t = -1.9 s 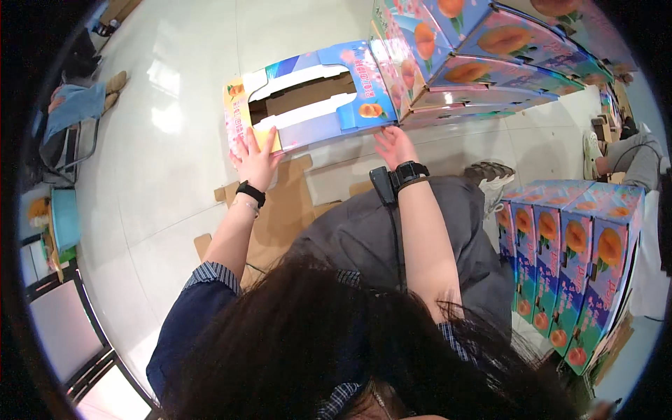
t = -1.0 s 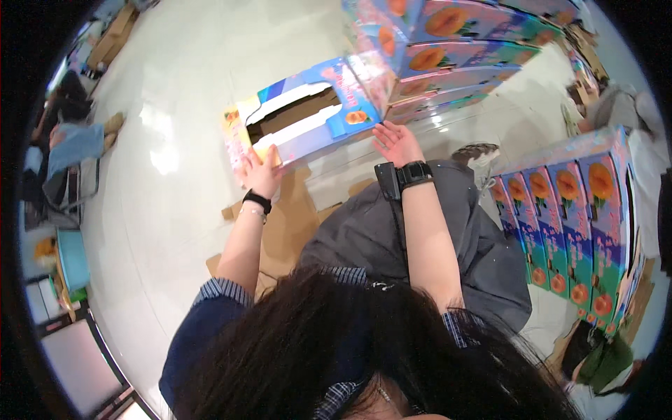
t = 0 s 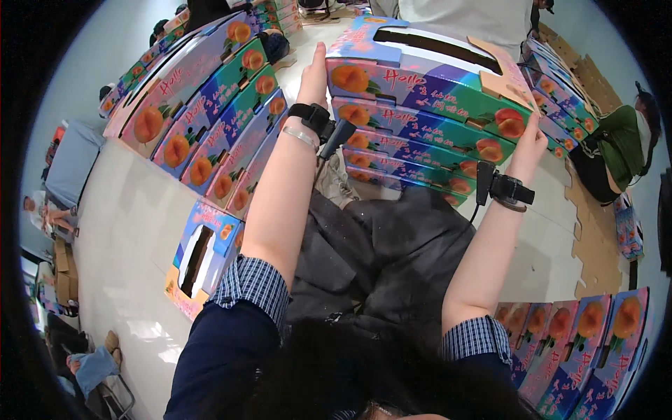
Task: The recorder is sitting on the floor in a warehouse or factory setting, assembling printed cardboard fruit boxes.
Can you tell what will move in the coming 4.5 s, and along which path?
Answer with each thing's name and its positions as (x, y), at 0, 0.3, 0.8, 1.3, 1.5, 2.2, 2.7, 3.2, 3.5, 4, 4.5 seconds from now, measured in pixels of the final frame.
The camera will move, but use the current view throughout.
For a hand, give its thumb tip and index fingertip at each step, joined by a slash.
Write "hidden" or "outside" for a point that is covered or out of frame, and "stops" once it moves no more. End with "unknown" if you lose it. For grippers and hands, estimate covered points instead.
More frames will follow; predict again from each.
peach-print cardboard box: (430, 73) (433, 73) (437, 85) (255, 189) (176, 252) (170, 277) (191, 266) (194, 261) stops
left hand: (322, 44)/(332, 57) (334, 51)/(347, 58) (306, 114)/(313, 98) (163, 308)/(161, 283) (154, 361)/(147, 340) (176, 359)/(173, 352) (182, 336)/(181, 333) (186, 334)/(187, 331) (184, 333)/(186, 326) (182, 330)/(183, 323) (175, 325)/(173, 332)
right hand: (535, 115)/(525, 124) (532, 109)/(524, 113) (537, 166)/(537, 146) (437, 195)/(425, 166) (286, 207)/(274, 188) (203, 241)/(208, 223) (229, 234)/(234, 213) (230, 244)/(238, 221) (234, 239)/(245, 216) (232, 238)/(237, 216) (248, 214)/(245, 211)

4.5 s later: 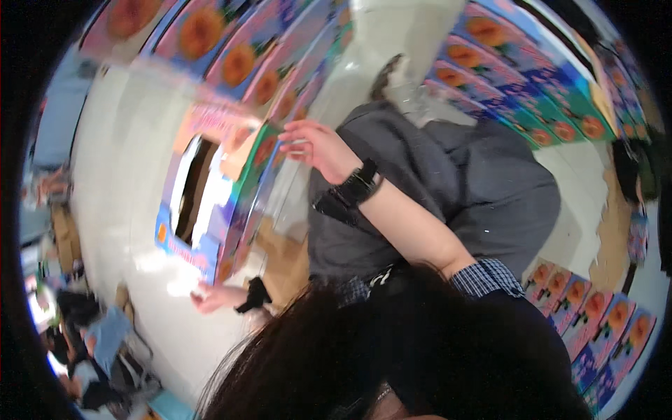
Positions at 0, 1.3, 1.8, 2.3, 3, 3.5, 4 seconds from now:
peach-print cardboard box: (541, 68) (548, 54) (509, 126) (284, 229) (182, 224) (184, 206) (189, 199)
left hand: (198, 281)/(196, 288) (440, 11)/(437, 8) (353, 247)/(307, 190) (246, 348)/(224, 316) (198, 321)/(193, 305) (185, 300)/(187, 290) (185, 296)/(185, 286)
right hand: (304, 129)/(296, 124) (596, 139)/(591, 129) (573, 242)/(574, 214) (461, 225)/(448, 195) (223, 159)/(241, 120) (229, 156)/(251, 116) (242, 165)/(259, 124)

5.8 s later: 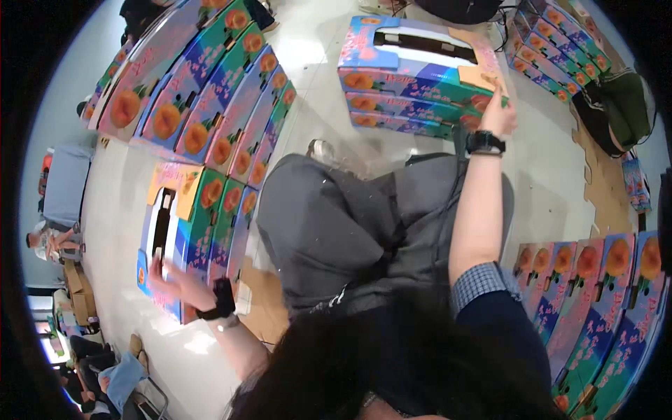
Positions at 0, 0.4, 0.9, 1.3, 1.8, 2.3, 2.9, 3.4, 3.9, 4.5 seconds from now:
peach-print cardboard box: (420, 61) (417, 61) (420, 65) (370, 44) (203, 190) (148, 249) (168, 248) (164, 239) (167, 237) (163, 242)
left hand: (165, 258)/(156, 258) (338, 66)/(317, 69) (344, 76)/(341, 82) (293, 133)/(277, 125) (203, 342)/(192, 331) (179, 364)/(173, 354) (163, 350)/(160, 332) (157, 342)/(155, 324) stops
right hand: (494, 86)/(508, 104) (494, 97)/(486, 106) (498, 96)/(500, 106) (496, 98)/(486, 91) (332, 147)/(325, 126) (181, 212)/(186, 177) (172, 186)/(191, 169) (175, 184)/(192, 160) (203, 185)/(212, 164) (296, 130)/(300, 123)

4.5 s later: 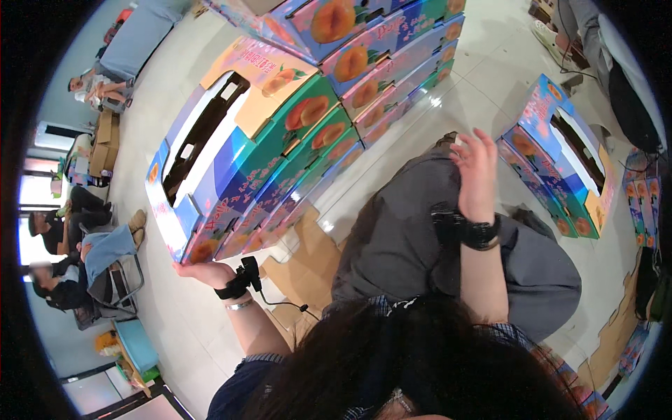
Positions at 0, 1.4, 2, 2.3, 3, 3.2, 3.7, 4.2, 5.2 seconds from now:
peach-print cardboard box: (231, 147) (242, 195) stops
peach-print cardboard box: (562, 155) (559, 152) (581, 140) (554, 121) (165, 165) (165, 168) (197, 166) (206, 142) (204, 133)
left hand: (174, 264)/(178, 237) (510, 119)/(503, 116) (525, 140)/(519, 121) (395, 210)/(371, 175) (169, 334)/(152, 313) (170, 314)/(154, 300) (166, 292)/(153, 294) (163, 277)/(152, 277) (161, 264)/(158, 257)
right hand: (477, 141)/(476, 132) (593, 211)/(588, 228) (610, 239)/(610, 239) (625, 269)/(625, 248) (293, 162)/(352, 82) (258, 144)/(301, 83) (267, 118)/(312, 60) (289, 125)/(331, 66) (289, 136)/(320, 76)

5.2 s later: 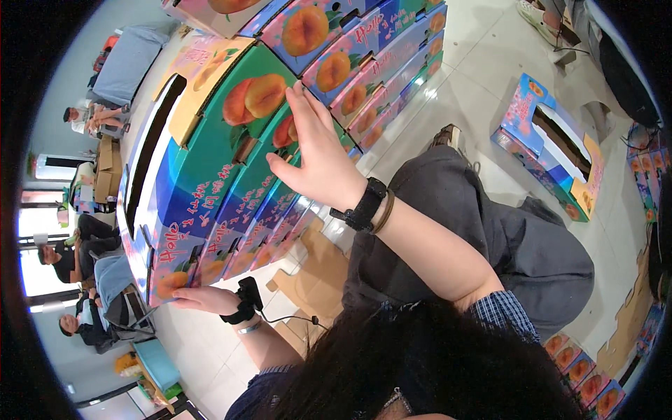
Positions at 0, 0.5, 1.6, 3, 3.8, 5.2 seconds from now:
peach-print cardboard box: (194, 163) (201, 160) (251, 107) stops
peach-print cardboard box: (548, 147) (548, 147) (548, 147) (550, 146) (428, 160) (142, 181)
left hand: (171, 290)/(167, 283) (171, 293)/(168, 271) (158, 289)/(164, 267) (506, 104)/(490, 99) (201, 368)/(178, 334) (125, 329)/(121, 323)
right hand: (276, 157)/(299, 91) (282, 150)/(311, 82) (609, 182)/(604, 185) (598, 198)/(596, 207) (643, 272)/(653, 247) (198, 105)/(209, 22)

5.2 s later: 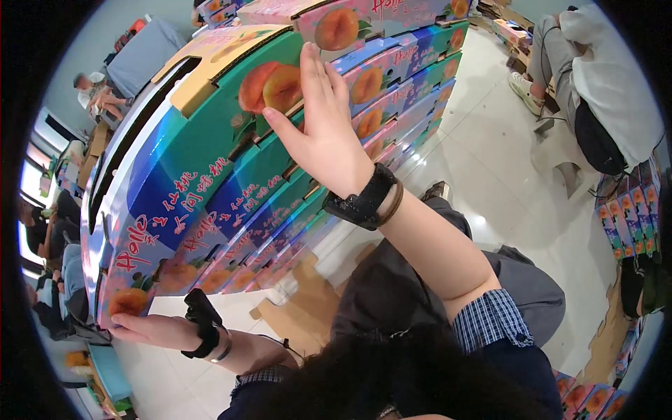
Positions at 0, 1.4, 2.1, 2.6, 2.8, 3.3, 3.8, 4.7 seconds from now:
peach-print cardboard box: (189, 163) (199, 143) (191, 126) (169, 147) stops
left hand: (113, 318)/(104, 310) (114, 287)/(109, 285) (112, 270)/(109, 275) (369, 26)/outside (377, 15)/outside (361, 15)/outside (365, 19)/outside (580, 293)/(586, 283)
right hand: (276, 114)/(317, 49) (329, 104)/(355, 46) (468, 164)/(469, 137) (527, 208)/(522, 203) (509, 205)/(503, 201) (501, 205)/(496, 201) (497, 206)/(493, 202) unknown

